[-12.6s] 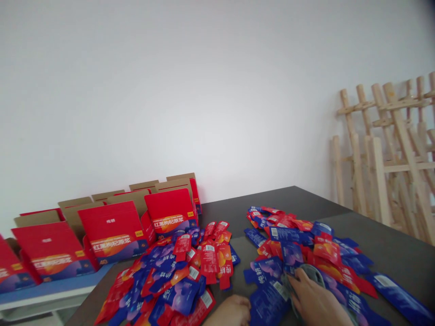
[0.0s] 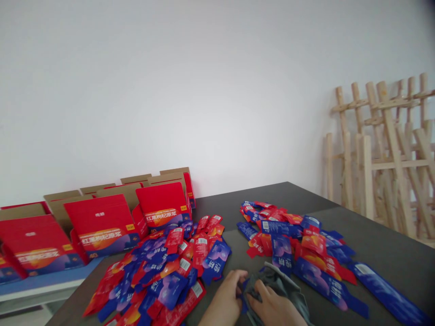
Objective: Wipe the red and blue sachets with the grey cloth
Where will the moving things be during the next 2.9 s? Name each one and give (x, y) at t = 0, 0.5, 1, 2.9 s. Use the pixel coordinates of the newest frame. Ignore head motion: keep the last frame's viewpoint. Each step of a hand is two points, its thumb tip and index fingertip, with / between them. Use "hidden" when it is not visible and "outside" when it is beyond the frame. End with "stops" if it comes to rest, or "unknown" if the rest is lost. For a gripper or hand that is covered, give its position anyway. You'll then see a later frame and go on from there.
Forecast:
grey cloth: (279, 290) (275, 289) (285, 282) (278, 292)
blue sachet: (246, 292) (243, 294) (250, 297) (228, 273)
left hand: (236, 311)/(248, 278) (237, 304)/(250, 287) (237, 307)/(251, 282) (229, 280)/(232, 271)
right hand: (262, 312)/(248, 299) (263, 310)/(249, 302) (280, 306)/(258, 285) (285, 289)/(271, 272)

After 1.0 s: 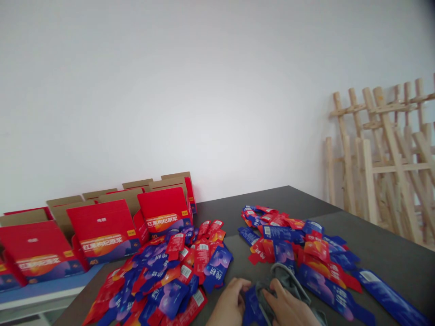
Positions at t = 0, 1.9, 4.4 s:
grey cloth: (289, 290) (282, 300) hidden
blue sachet: (253, 306) (231, 281) (225, 289)
blue sachet: (284, 254) (279, 258) (263, 305)
left hand: (240, 317)/(254, 290) (231, 288)/(234, 278) outside/(254, 289)
right hand: (284, 316)/(261, 294) (288, 297)/(274, 279) unknown

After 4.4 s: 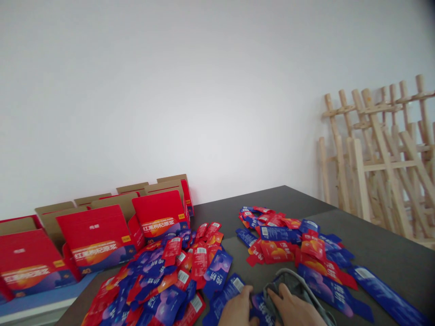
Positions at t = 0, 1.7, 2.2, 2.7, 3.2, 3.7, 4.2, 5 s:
grey cloth: hidden hidden hidden (299, 287) (294, 290) (330, 301) (304, 296) (302, 285)
blue sachet: (262, 307) (256, 305) (255, 304) (264, 303) (261, 302) hidden hidden (218, 293)
blue sachet: (331, 292) (331, 292) (331, 292) (331, 292) (331, 292) (316, 284) (298, 279) (278, 291)
left hand: outside/(252, 292) (239, 318)/(249, 300) (241, 318)/(248, 301) outside/(248, 306) outside/(248, 303) unknown

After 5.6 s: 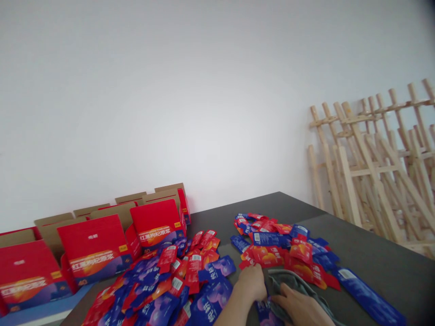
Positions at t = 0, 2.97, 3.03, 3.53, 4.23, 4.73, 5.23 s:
grey cloth: (291, 287) (277, 291) (275, 289) (284, 288) (296, 286) (290, 291) (284, 293)
blue sachet: (268, 311) (249, 313) (248, 313) (253, 311) (265, 306) (265, 298) (254, 301)
left hand: (265, 303)/(265, 284) (236, 310)/(242, 311) (235, 310)/(242, 311) (235, 310)/(241, 313) (243, 318)/(247, 318) (249, 325)/(252, 318) outside/(240, 310)
right hand: (296, 325)/(273, 305) (269, 321)/(258, 313) (266, 316)/(258, 311) unknown

